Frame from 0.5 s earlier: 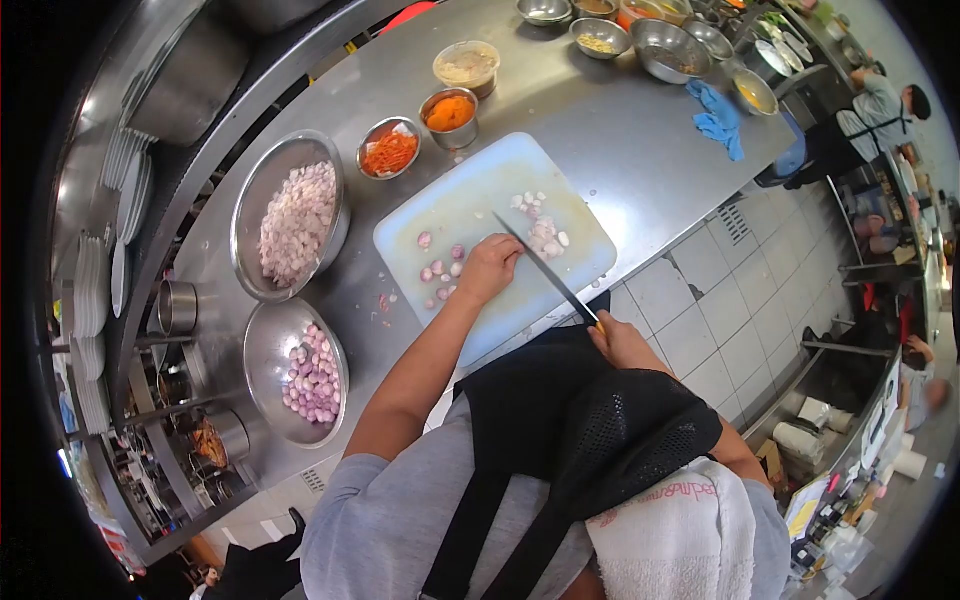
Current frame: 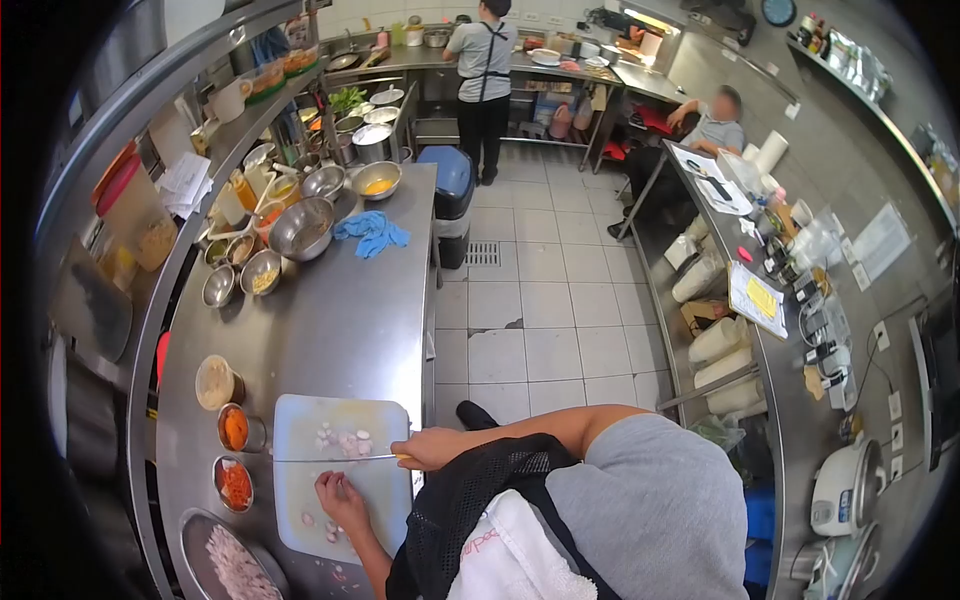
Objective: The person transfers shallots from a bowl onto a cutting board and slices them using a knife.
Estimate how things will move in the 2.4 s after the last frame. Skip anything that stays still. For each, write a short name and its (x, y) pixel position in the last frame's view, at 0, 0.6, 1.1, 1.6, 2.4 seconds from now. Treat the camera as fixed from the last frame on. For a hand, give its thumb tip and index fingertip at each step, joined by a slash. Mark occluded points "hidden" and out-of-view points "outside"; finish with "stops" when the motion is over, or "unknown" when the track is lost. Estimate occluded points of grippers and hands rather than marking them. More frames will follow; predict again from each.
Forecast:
long kitchen knife: (354, 459) (379, 469) stops
peeled purple shallot piece: hidden hidden (353, 516) (351, 485) (351, 481)
left hand: (343, 477)/(340, 471) (372, 506)/(366, 497) (361, 508)/(350, 495) (355, 488)/(344, 476) (349, 477)/(346, 471)
right hand: (404, 461)/(402, 449) (427, 471)/(431, 462) (428, 470)/(426, 460) (432, 481)/(423, 463) (424, 484)/(417, 464)

